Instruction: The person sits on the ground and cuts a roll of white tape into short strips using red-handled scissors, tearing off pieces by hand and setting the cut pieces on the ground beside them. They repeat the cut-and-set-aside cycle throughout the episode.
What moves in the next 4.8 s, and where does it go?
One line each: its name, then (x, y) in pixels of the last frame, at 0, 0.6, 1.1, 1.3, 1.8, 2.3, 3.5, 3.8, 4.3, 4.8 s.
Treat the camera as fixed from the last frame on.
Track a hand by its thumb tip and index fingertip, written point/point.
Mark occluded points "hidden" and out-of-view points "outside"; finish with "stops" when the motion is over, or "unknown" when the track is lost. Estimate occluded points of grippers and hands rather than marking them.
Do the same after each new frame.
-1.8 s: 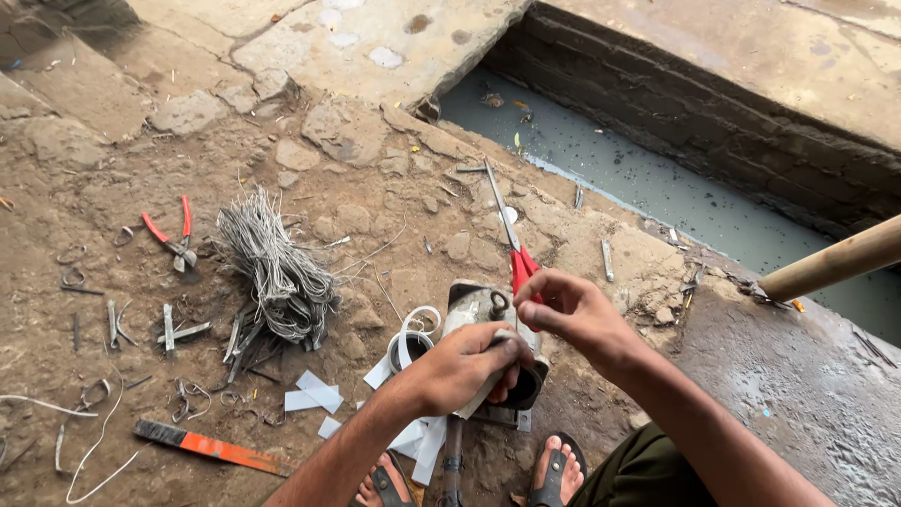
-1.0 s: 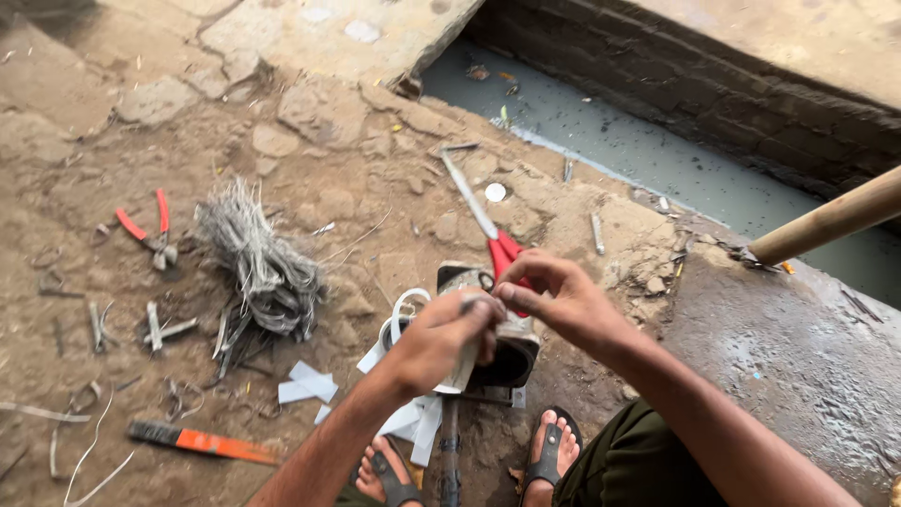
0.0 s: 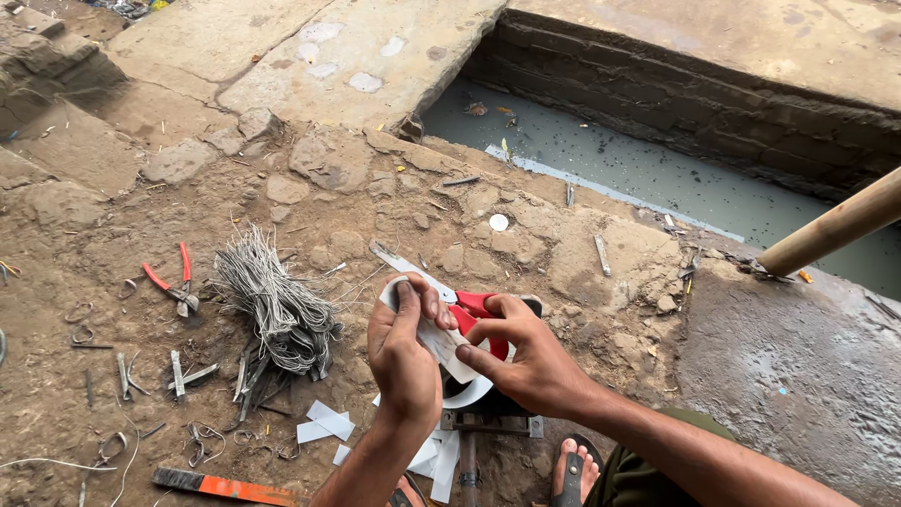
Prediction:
red-handled scissors: (453, 297) (466, 282) (467, 305) (469, 309) (482, 335) (482, 336) (478, 333) (471, 343) (465, 364) (448, 389)
short stained tape strip: (441, 341) (451, 321) (457, 345) (453, 347) (470, 375) (478, 377) (474, 382) (477, 395) (479, 411) hidden
left hand: (400, 282)/(424, 291) (413, 284)/(433, 277) (448, 352)/(448, 319) (445, 345)/(446, 311) (428, 315)/(457, 354) (450, 369)/(460, 358) (446, 378)/(455, 363) (452, 389)/(450, 383) (469, 432)/(455, 418) (466, 446)/(465, 452)
right hand: (460, 357)/(472, 353) (479, 344)/(490, 346) (498, 361)/(503, 357) (503, 365)/(506, 360) (512, 384)/(518, 375) (509, 385)/(514, 372) (507, 390)/(514, 380) (505, 402)/(509, 390) (504, 409)/(505, 402) (487, 444)/(468, 422)

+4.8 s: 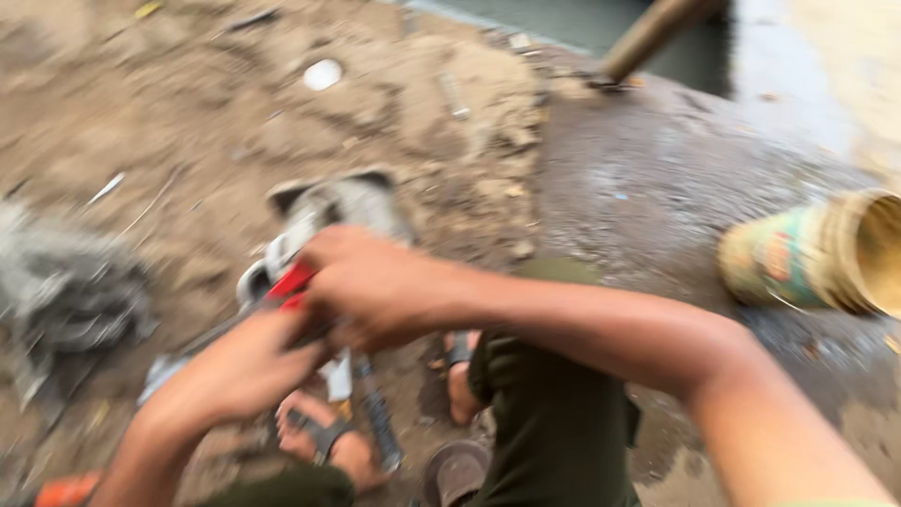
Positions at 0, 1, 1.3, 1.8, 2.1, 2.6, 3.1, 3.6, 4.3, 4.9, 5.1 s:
red-handled scissors: (273, 300) (273, 268) (296, 155) (489, 370) (438, 339) (431, 331) (433, 330) (437, 328) (442, 333) (447, 328) (441, 317)
long white tape strip: hidden hidden (335, 286) (331, 261) (331, 269) (341, 267) (333, 270) (309, 277) (292, 283) (247, 275) (247, 275)
short stained tape strip: hidden hidden (312, 314) (328, 294) (337, 301) (352, 308) (345, 309) (343, 315) (344, 324) (331, 340) (334, 330)
left hand: (323, 349)/(327, 352) (310, 334)/(306, 319) (305, 341)/(314, 327) (320, 310)/(328, 321) (327, 313)/(339, 330) (337, 323)/(359, 305) (334, 325)/(355, 330) (337, 325)/(349, 349) (339, 339)/(348, 361) (332, 354)/(363, 357) (326, 342)/(347, 345)
right hand: (340, 343)/(313, 327) (319, 323)/(310, 306) (386, 230)/(322, 211) (523, 406)/(486, 354) (476, 399)/(442, 321) (476, 395)/(436, 315) (478, 389)/(438, 317) (483, 386)/(446, 317) (487, 383)/(448, 321) (491, 381)/(452, 319) (477, 378)/(443, 308)

